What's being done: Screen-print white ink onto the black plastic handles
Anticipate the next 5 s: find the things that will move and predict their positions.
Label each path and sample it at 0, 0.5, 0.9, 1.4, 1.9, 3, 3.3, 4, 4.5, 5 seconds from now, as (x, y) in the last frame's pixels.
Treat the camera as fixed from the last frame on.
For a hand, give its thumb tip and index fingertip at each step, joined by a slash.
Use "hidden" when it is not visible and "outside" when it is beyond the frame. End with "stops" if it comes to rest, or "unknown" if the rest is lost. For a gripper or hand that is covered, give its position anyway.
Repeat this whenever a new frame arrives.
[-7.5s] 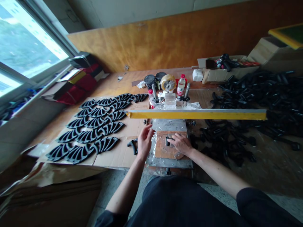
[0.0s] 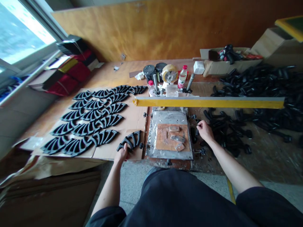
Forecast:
aluminium screen-printing frame with yellow edge: (196, 102) (196, 102) (178, 134) (178, 133) (179, 134) (190, 104) stops
small ink squeegee: (172, 91) (172, 91) (172, 91) (176, 138) (170, 119) (173, 92) stops
bunch of black plastic handles: (135, 139) (135, 139) (135, 139) (135, 139) (135, 139) (135, 139) (135, 139) (125, 141) (117, 140) (110, 125)
black plastic handle: (197, 132) (172, 133) hidden hidden hidden (124, 148) (120, 152) (120, 148) (117, 148) (115, 131)
black plastic handle: hidden hidden hidden hidden hidden (194, 125) (193, 131) (172, 134) stops
left hand: (127, 144)/(129, 154) (140, 103)/(154, 103) (157, 138)/(153, 131) (157, 139)/(155, 134) (157, 138)/(154, 132) (130, 146)/(135, 148) (125, 148)/(131, 153) (139, 145)/(133, 141) (138, 144)/(133, 141) (133, 136)/(129, 132)
right hand: (197, 127)/(196, 124) (178, 135)/(172, 133) (183, 114)/(185, 103) (181, 139)/(176, 141) (172, 124)/(168, 116) (190, 128)/(190, 123) (192, 135)/(190, 128) (180, 136)/(173, 134) (147, 141)/(144, 141) (132, 137)/(130, 133)

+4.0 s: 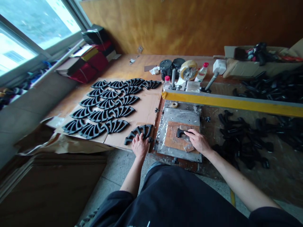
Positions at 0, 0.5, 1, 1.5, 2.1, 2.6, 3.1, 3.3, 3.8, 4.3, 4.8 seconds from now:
aluminium screen-printing frame with yellow edge: (218, 102) (218, 102) (218, 102) (218, 102) (218, 102) (218, 102) (218, 102) (218, 102) (218, 102) (209, 100) (209, 102)
bunch of black plastic handles: (140, 132) (131, 131) (125, 114) (138, 89) (146, 88) (146, 90) (147, 93) stops
black plastic handle: (130, 139) (127, 138) (127, 122) (135, 95) (141, 93) (139, 94) hidden hidden hidden hidden hidden
left hand: (147, 139)/(142, 134) (147, 137)/(142, 134) (144, 129)/(140, 124) (149, 102)/(146, 97) (155, 98)/(153, 94) (153, 96)/(150, 94) (151, 113)/(150, 108) (151, 119)/(149, 115) (159, 109)/(161, 108) (164, 101)/(168, 103) (165, 100)/(171, 106)
right hand: (191, 136)/(184, 133) (157, 137)/(154, 135) (143, 130)/(142, 126) (148, 133)/(145, 127) (147, 139)/(147, 132) (148, 139)/(146, 131) (156, 133)/(154, 127) (172, 135)/(172, 126) (177, 140)/(176, 129) (175, 146)/(172, 133) (179, 142)/(174, 138)

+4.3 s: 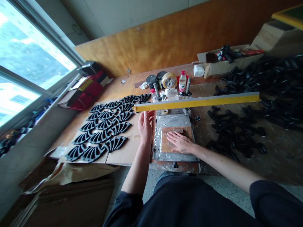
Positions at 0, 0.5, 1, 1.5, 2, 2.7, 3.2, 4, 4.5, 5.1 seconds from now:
aluminium screen-printing frame with yellow edge: (189, 102) (189, 103) (189, 104) (185, 128) (182, 136) (182, 136) (188, 102) (184, 104) stops
small ink squeegee: (172, 95) (172, 95) (172, 95) (172, 95) (174, 125) (176, 130) (171, 96) stops
black plastic handle: (176, 136) (177, 135) (177, 135) hidden hidden hidden (179, 136) (142, 141) (142, 139) (145, 143)
black plastic handle: hidden hidden hidden hidden hidden hidden hidden hidden (213, 138) (176, 136)
left hand: (145, 112)/(151, 112) (147, 110)/(153, 114) (148, 109)/(153, 113) (149, 123)/(155, 123) (163, 139)/(160, 134) (162, 138)/(160, 133) (145, 107)/(153, 107) (144, 138)/(146, 143) (144, 139)/(145, 145) (144, 138)/(143, 141)
right hand: (170, 150)/(166, 138) (172, 145)/(168, 142) (172, 149)/(168, 142) (205, 117)/(202, 118) (177, 128)/(175, 129) (175, 134)/(170, 131) (191, 123)/(194, 124) (223, 156)/(231, 147) (227, 143)/(221, 133) (178, 138)/(173, 136)

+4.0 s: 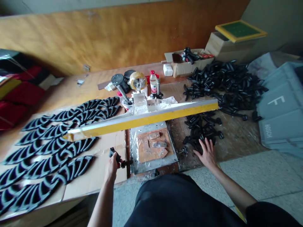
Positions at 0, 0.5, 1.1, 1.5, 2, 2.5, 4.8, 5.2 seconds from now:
aluminium screen-printing frame with yellow edge: (147, 117) (147, 117) (147, 117) (152, 114) (157, 142) (158, 140) (164, 107) (161, 141)
small ink squeegee: (140, 103) (140, 103) (140, 103) (140, 103) (140, 103) (154, 151) (137, 101) (137, 101)
black plastic handle: hidden (189, 135) (148, 146) (149, 145) hidden hidden hidden (90, 172)
left hand: (117, 152)/(121, 157) (118, 152)/(120, 158) (116, 152)/(116, 155) (101, 121)/(119, 123) (136, 148)/(131, 141) (138, 147)/(135, 142) (104, 122)/(120, 122) (127, 147)/(132, 142)
right hand: (196, 149)/(201, 140) (198, 136)/(192, 128) (155, 143)/(150, 143) (149, 157)/(144, 149) (156, 121)/(153, 111) (160, 146)/(158, 150) (150, 147)/(146, 142) unknown

